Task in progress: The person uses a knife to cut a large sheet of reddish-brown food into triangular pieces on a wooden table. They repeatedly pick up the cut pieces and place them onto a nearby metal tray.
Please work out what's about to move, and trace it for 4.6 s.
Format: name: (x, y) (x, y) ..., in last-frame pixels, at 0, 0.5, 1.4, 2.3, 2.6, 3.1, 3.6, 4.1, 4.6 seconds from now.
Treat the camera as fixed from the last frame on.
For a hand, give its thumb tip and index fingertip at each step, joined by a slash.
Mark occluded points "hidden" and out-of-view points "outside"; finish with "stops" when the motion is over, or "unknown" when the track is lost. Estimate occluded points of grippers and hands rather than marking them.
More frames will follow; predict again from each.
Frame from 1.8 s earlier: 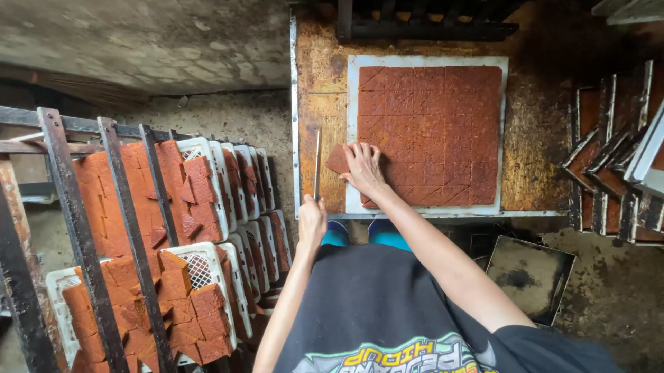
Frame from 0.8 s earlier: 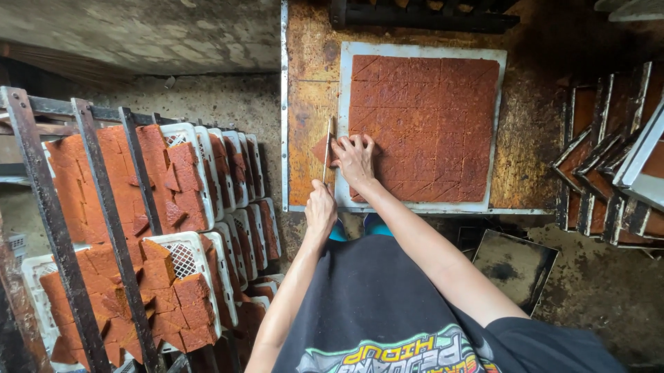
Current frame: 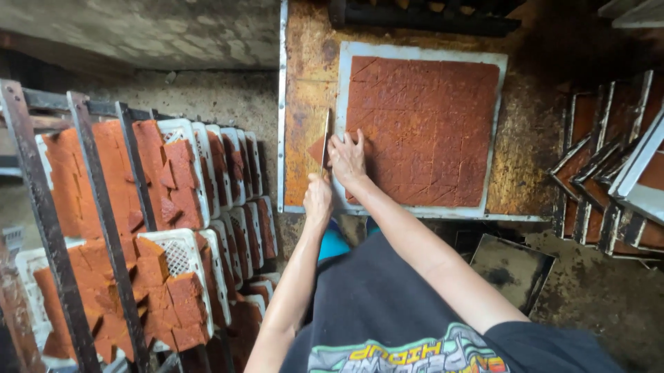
long kitchen knife: (325, 147) (322, 183) (323, 182) (275, 180) (300, 167) (333, 145) (303, 168) (299, 180) (318, 164)
reddish-brown square food piece: (323, 150) (323, 151) (323, 151) (327, 143) (447, 134) (576, 165) outside hidden hidden
reddish-brown square food piece: hidden hidden hidden hidden outside outside (591, 142) (322, 155) (315, 155)
left hand: (325, 176)/(318, 182) (320, 210)/(315, 215) (321, 215)/(314, 220) (289, 207)/(289, 214) (310, 193)/(307, 198) (341, 172)/(338, 186) (317, 195)/(318, 207) (305, 206)/(303, 213) (320, 192)/(314, 196)
right hand: (327, 164)/(329, 142) (328, 162)/(329, 139) (326, 161)/(329, 144) (326, 162)/(320, 132) (445, 146)/(455, 125) outside (617, 149)/(625, 134) (324, 156)/(325, 144) (327, 165)/(322, 149)

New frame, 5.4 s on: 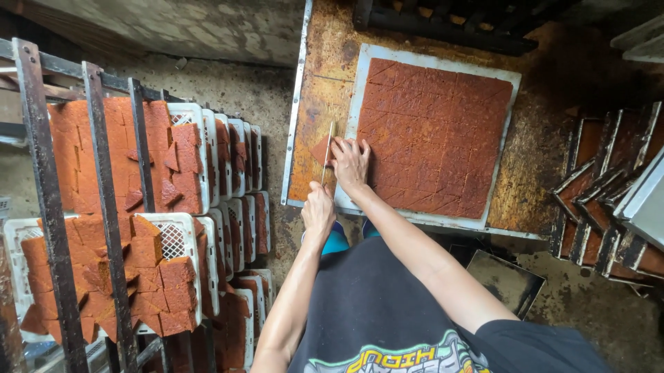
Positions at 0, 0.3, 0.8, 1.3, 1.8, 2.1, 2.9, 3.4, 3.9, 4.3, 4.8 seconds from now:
long kitchen knife: (327, 159) (328, 152) (328, 151) (326, 153) (328, 164) (327, 154) (324, 182) (321, 193) (288, 195) (293, 174) (279, 172)
reddish-brown square food piece: (326, 151) (326, 152) (325, 153) (324, 154) (326, 154) (324, 152) (325, 150) (323, 151) (325, 153) (347, 151) (327, 154)
left hand: (325, 186)/(321, 191) (323, 181)/(320, 186) (325, 181)/(320, 186) (322, 183)/(316, 187) (325, 192)/(317, 196) (324, 182)/(316, 187) (320, 213)/(312, 219) (317, 219)/(305, 221) (296, 223)/(293, 231) (304, 200)/(302, 203) (298, 196)/(296, 200)
right hand: (331, 161)/(331, 142) (331, 161)/(332, 142) (331, 162)/(330, 143) (329, 153)/(330, 151) (329, 161)/(331, 144) (327, 159)/(328, 141) (328, 157)/(329, 140) (325, 158)/(327, 140) (337, 168)/(318, 133) (358, 143)/(364, 138) (328, 179)/(324, 150)

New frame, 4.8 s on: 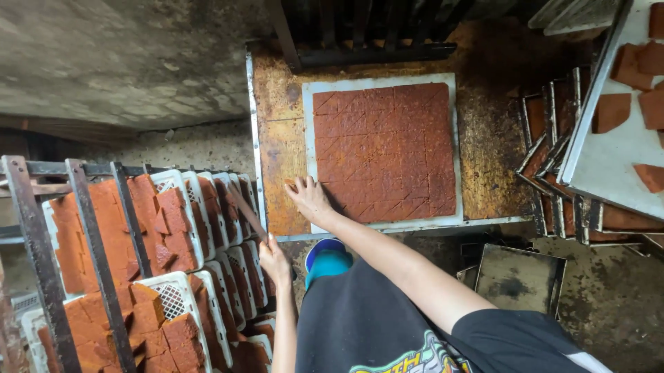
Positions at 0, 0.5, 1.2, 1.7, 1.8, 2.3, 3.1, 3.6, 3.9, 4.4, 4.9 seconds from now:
long kitchen knife: (249, 216) (246, 197) (272, 196) (248, 214) (245, 216) (243, 235) (280, 185) (281, 182) (282, 182) (280, 182) (263, 196)
reddish-brown square food piece: (293, 189) (472, 127) hidden hidden hidden hidden hidden hidden hidden hidden hidden
reddish-brown four-sided food piece: (612, 112) (612, 112) (630, 106) (332, 176) (309, 186) (282, 172) (278, 184) stops
left hand: (269, 233)/(271, 237) (268, 220)/(275, 229) (289, 213)/(292, 227) (267, 232)/(271, 235) (267, 238)/(270, 240) (259, 253)/(262, 259) (284, 215)/(279, 218) (285, 212)/(282, 216) (286, 213)/(284, 216) (286, 212)/(284, 216) (275, 221)/(276, 226)
right hand: (299, 211)/(287, 185) (490, 127)/(493, 102) (627, 109)/(627, 113) (335, 164)/(330, 158) (307, 176)/(304, 174) (293, 180)/(291, 169) (286, 194)/(279, 175) (290, 191)/(284, 178) (288, 194)/(284, 179) (286, 195)/(278, 171) (285, 196)/(276, 174)

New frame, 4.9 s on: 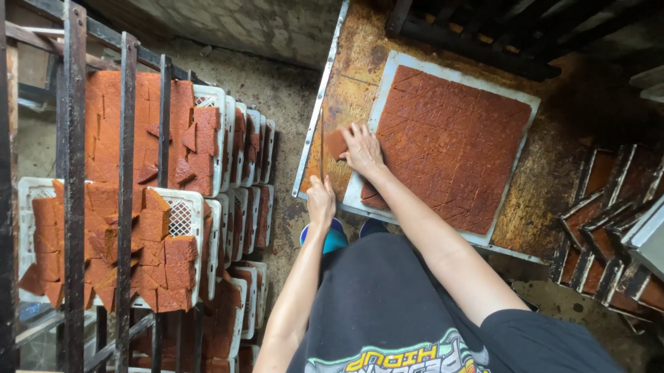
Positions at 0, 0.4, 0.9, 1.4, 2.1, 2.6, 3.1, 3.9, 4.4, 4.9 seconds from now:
long kitchen knife: (322, 148) (335, 153) (344, 156) (343, 146) (343, 145) (344, 143) (342, 158) (335, 174) (308, 188) (294, 181)
reddish-brown four-sided food piece: (337, 144) (338, 158) (338, 158) (339, 149) stops
left hand: (326, 177)/(322, 182) (333, 181)/(327, 184) (335, 186)/(329, 189) (334, 175)/(329, 177) (336, 174)/(331, 177) (337, 173)/(331, 176) (335, 186)/(326, 188) (328, 202)/(320, 201) (305, 217)/(298, 225) (295, 210)/(291, 220)
right hand: (340, 156)/(341, 131) (342, 161)/(353, 141) (344, 172)/(347, 149) (343, 163)/(348, 137) (343, 161)/(347, 143) (344, 160)/(345, 142) (346, 159)/(349, 140) (344, 158)/(347, 142) (359, 143)/(357, 136) (343, 160)/(344, 146)

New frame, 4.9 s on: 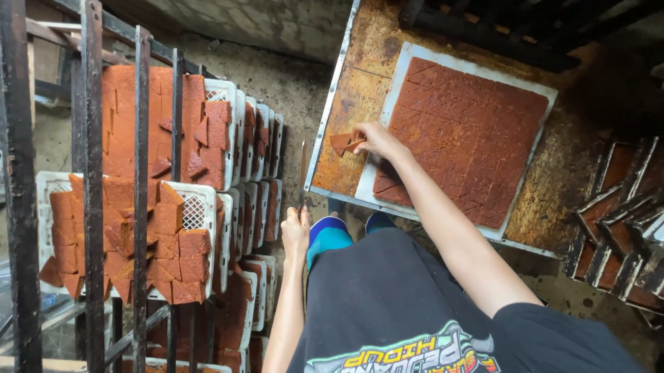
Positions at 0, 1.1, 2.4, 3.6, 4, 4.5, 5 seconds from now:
long kitchen knife: (303, 178) (356, 135) (324, 170) (349, 160) (351, 156) stops
reddish-brown four-sided food piece: (345, 143) outside stops
reddish-brown square food piece: hidden outside (356, 151) stops
left hand: (304, 207)/(300, 217) (357, 167)/(350, 178) (326, 201)/(321, 206) (343, 189)/(335, 191) (344, 185)/(337, 188) (345, 183)/(339, 187) (342, 181)/(334, 181)
right hand: (352, 157)/(353, 143) outside (360, 169)/(367, 148) (356, 165)/(361, 147) (351, 169)/(359, 145) (352, 166)/(358, 146) (355, 164)/(358, 147)

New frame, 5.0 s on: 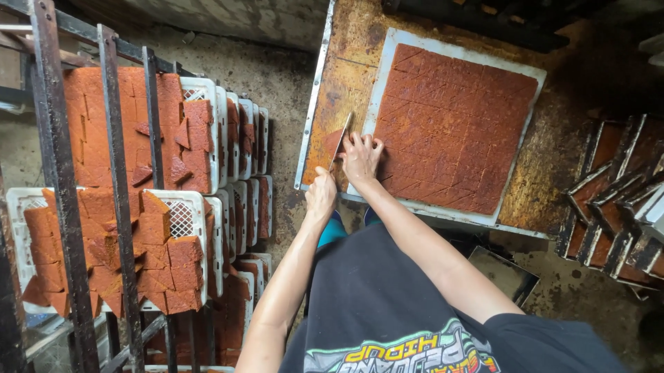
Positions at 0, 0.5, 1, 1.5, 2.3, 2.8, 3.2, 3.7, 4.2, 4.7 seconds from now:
long kitchen knife: (340, 144) (339, 148) (334, 158) (327, 167) (331, 168) (339, 147) (320, 168) (302, 160) (288, 138) (330, 121)
reddish-brown square food piece: (338, 143) (337, 146) (336, 144) (337, 141) (338, 145) (338, 142) (336, 140) (336, 153) (424, 127) outside
left hand: (330, 174)/(322, 174) (328, 179)/(322, 179) (326, 187)/(313, 185) (320, 200)/(311, 207) (323, 205)/(306, 199) (331, 184)/(320, 182) (314, 208)/(301, 209) (306, 196)/(298, 202) (303, 177)/(301, 186) (340, 159)/(335, 171)
right hand: (342, 156)/(344, 137) (342, 158)/(343, 141) (341, 154)/(343, 141) (339, 151)/(344, 131) (342, 156)/(345, 138) (341, 151)/(344, 135) (338, 149)/(348, 132) (335, 143)/(327, 135) (457, 121)/(442, 136) outside

